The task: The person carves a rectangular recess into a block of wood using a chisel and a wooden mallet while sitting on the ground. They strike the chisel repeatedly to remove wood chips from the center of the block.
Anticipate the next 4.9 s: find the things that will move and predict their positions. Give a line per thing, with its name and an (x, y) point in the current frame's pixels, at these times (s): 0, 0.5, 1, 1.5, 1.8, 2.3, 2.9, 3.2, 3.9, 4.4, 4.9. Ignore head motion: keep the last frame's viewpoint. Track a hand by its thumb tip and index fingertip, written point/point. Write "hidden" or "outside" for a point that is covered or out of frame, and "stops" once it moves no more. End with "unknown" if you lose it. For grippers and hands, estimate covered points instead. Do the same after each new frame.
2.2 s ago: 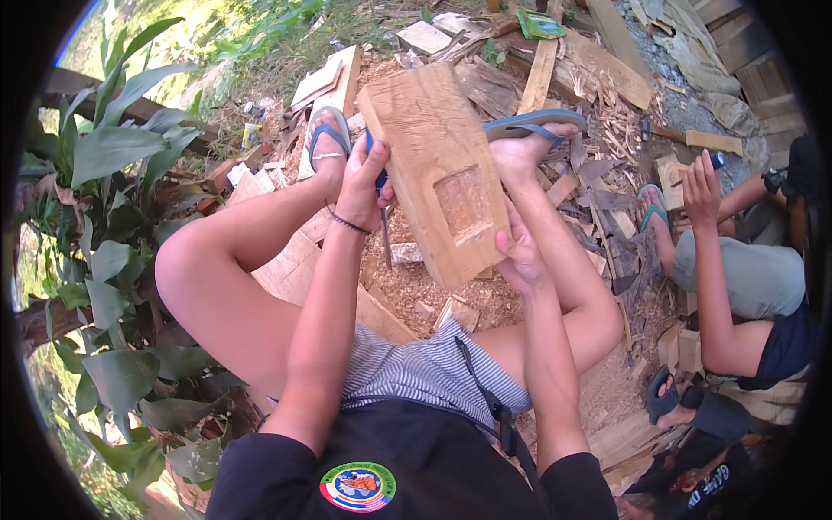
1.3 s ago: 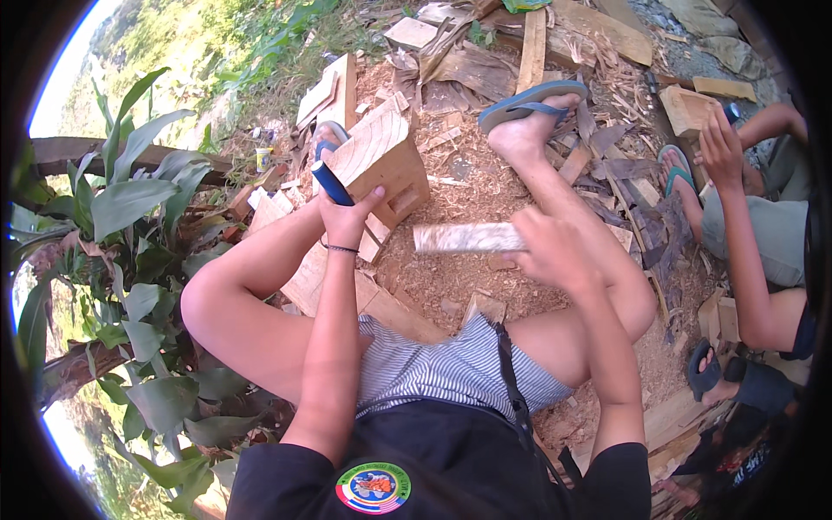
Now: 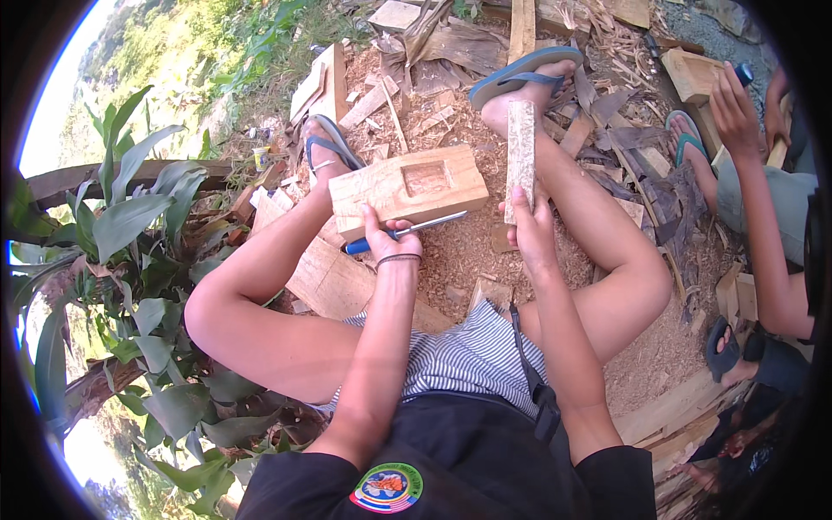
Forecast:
wooden block with rectangular recess: (408, 190) (414, 201) (415, 199) (415, 199) (415, 199) (411, 200) (435, 244) (426, 238) stops
blue-handled chisel: (400, 233) (409, 254) (357, 225) (356, 228) (356, 238) (390, 254) (414, 200) (381, 188) (420, 188) (423, 183) (427, 181)
rough wooden stick mallet: (520, 162) (519, 171) (508, 175) (506, 176) (500, 178) (411, 141) (462, 251) (495, 206) (474, 206) (479, 207) (481, 208)
left hand: (356, 205)/(368, 206) (371, 230)/(382, 235) (317, 210)/(327, 211) (325, 222)/(332, 222) (329, 231)/(334, 239) (358, 242)/(364, 238) (436, 171)/(430, 178) (393, 146)/(383, 150) (426, 163)/(424, 147) (450, 149)/(438, 168) (453, 145)/(444, 165)
right hand: (518, 187)/(514, 192) (517, 193)/(514, 204) (507, 196)/(508, 206) (504, 197)/(508, 207) (499, 205)/(516, 209) (430, 157)/(455, 152) (469, 277)/(477, 285) (500, 236)/(503, 246) (471, 233)/(499, 204) (472, 233)/(499, 212) (471, 232)/(498, 213)

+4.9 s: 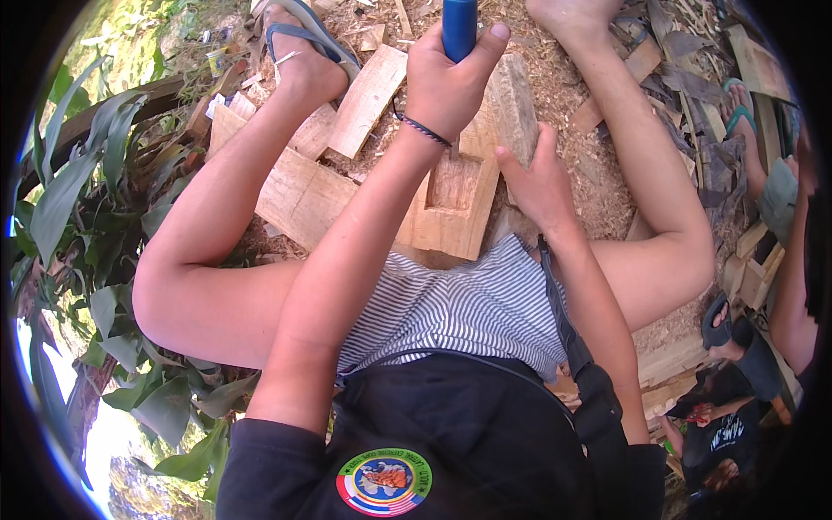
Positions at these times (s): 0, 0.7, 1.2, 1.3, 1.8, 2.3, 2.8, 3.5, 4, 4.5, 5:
blue-handled chisel: (456, 75) (476, 78) (475, 83) (471, 83) (465, 81) (466, 80) (432, 81) (456, 78) (451, 82) (451, 89) (445, 99)
rough wooden stick mallet: (516, 117) (677, 5) outside (552, 16) (544, 16) (538, 13) (498, 94) (554, 33) (532, 19) (529, 23) (528, 28)
left hand: (506, 31)/(485, 56) (521, 44)/(506, 52) (507, 53)/(495, 57) (507, 51)/(494, 57) (501, 50)/(487, 57) (494, 45)/(485, 55) (471, 26)/(450, 51) (495, 35)/(480, 53) (483, 44)/(470, 57) (484, 53)/(471, 62) (475, 61)/(466, 75)
right hand: (501, 148)/(534, 127) (673, 16)/outside outside outside outside outside (496, 102)/(511, 73) (552, 20)/outside outside outside outside

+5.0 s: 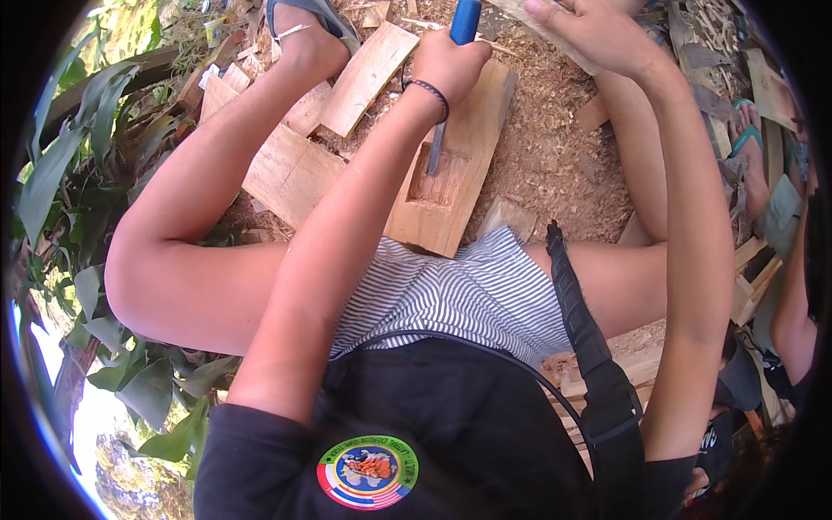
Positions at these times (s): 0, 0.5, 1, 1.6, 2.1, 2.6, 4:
wooden block with rectangular recess: (452, 157) (451, 130) stops
blue-handled chisel: (450, 83) (411, 77) (442, 58) (439, 65) (452, 68) (456, 71) (463, 67)
rough wooden stick mallet: (546, 22) (477, 49) (476, 70) (492, 52) (576, 18) (569, 22) (564, 35)
left hand: (485, 49)/(474, 61) (456, 16)/(437, 41) (486, 6)/(466, 30) (482, 16)/(469, 42) (487, 33)/(475, 46) (495, 35)/(484, 44) (501, 30)/(490, 41)
right hand: outside (484, 50)/(494, 23) (471, 55)/(487, 30) (495, 41)/(511, 15) outside outside outside

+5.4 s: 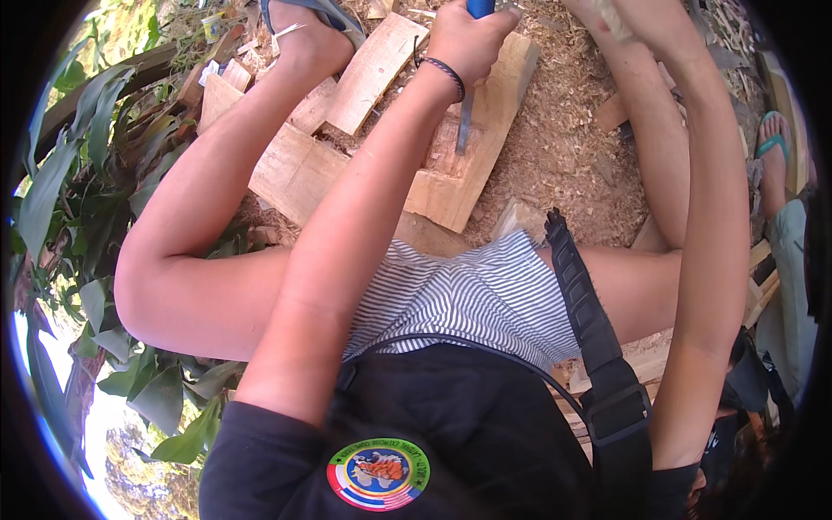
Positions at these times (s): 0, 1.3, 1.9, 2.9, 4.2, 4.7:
blue-handled chisel: (473, 62) (479, 61) (483, 65) (455, 66) (423, 219) hidden
rough wooden stick mallet: (608, 16) (606, 22) (605, 23) (539, 35) (559, 54) (422, 251)
left hand: (510, 12)/(499, 30) (510, 7)/(494, 25) (508, 16)/(484, 1) (488, 25)/(467, 32) (469, 224)/(443, 216) (496, 182)/(465, 163)
right hand: outside outside outside (544, 12)/outside (567, 81)/(569, 26) (530, 333)/(572, 189)

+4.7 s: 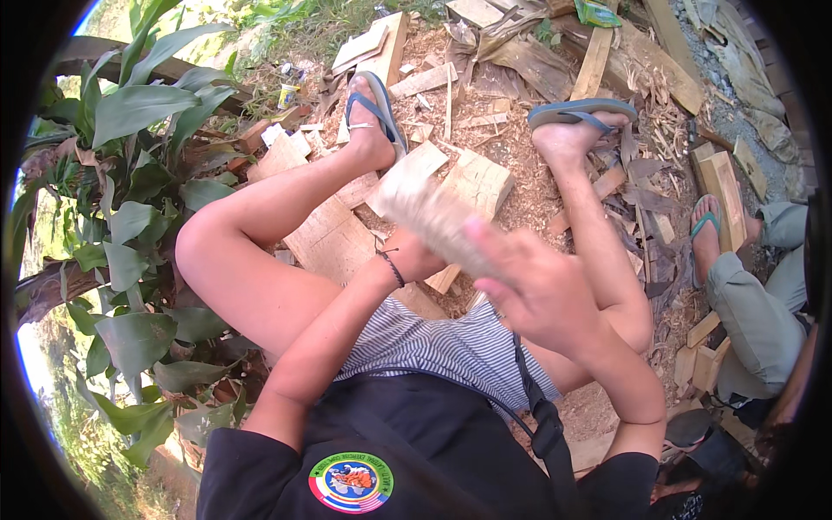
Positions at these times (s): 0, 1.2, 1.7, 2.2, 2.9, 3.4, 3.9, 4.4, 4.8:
wooden block with rectangular recess: (464, 208) (445, 217) (446, 219) (447, 220) (451, 223) (451, 223) (454, 220) (446, 220) (447, 221)
blue-handled chisel: hidden (392, 288) (402, 233) (384, 227) (388, 216) (398, 226) (386, 217) (376, 213) (378, 211)
rough wooden stick mallet: (445, 230) (472, 150) (477, 157) (476, 158) (409, 159) (331, 165) (468, 127) (462, 131) (438, 134)
left hand: (474, 247)/(457, 234) (411, 297)/(399, 294) (406, 212)/(392, 221) (371, 190)/(368, 209) (389, 185)/(381, 200) (396, 183)/(386, 181) (377, 189)/(376, 201) (367, 187)/(363, 195) (368, 186)/(367, 192)
right hand: (494, 285)/(506, 205) (474, 160)/(485, 146) (477, 158)/(490, 142) (476, 159)/(489, 141) (392, 102)/(396, 72) (361, 165)/(351, 147) (465, 141)/(477, 116) (453, 154)/(475, 127) (433, 170)/(446, 138)

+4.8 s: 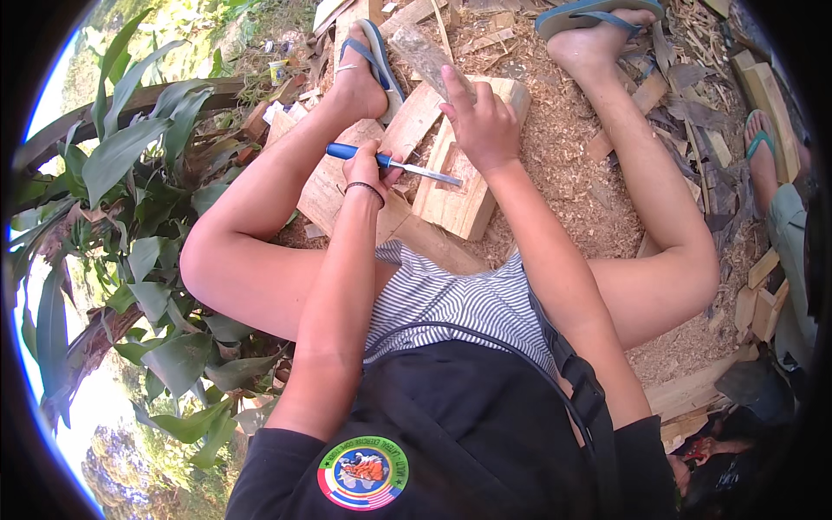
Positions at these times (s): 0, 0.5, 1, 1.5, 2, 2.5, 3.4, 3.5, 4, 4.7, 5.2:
blue-handled chisel: (394, 164) (397, 165) (421, 161) (490, 243) (525, 220) (532, 219) (529, 207) (532, 211) (529, 212) (524, 233) (527, 239)
rough wooden stick mallet: (433, 68) (444, 74) (460, 63) (477, 61) (491, 67) (501, 68) (615, 246) (694, 259) (645, 225) (438, 93) (436, 93)
left hand: (376, 140)/(378, 147) (383, 135)/(386, 145) (424, 153)/(403, 120) (524, 262)/(517, 235) (560, 239)/(552, 219) (567, 245)/(560, 229) (566, 232)/(562, 213) (564, 233)/(561, 214) (565, 226)/(558, 210) (554, 261)/(550, 246) (563, 264)/(557, 256)
right hand: (439, 108)/(442, 69) (452, 113)/(462, 76) (461, 102)/(475, 64) (475, 81)/(496, 51) (487, 80)/(506, 54) (496, 81)/(512, 56) (697, 321)/(729, 284) (677, 318)/(715, 282) (656, 240)/(674, 214) (456, 121)/(441, 93) (452, 119)/(437, 94)

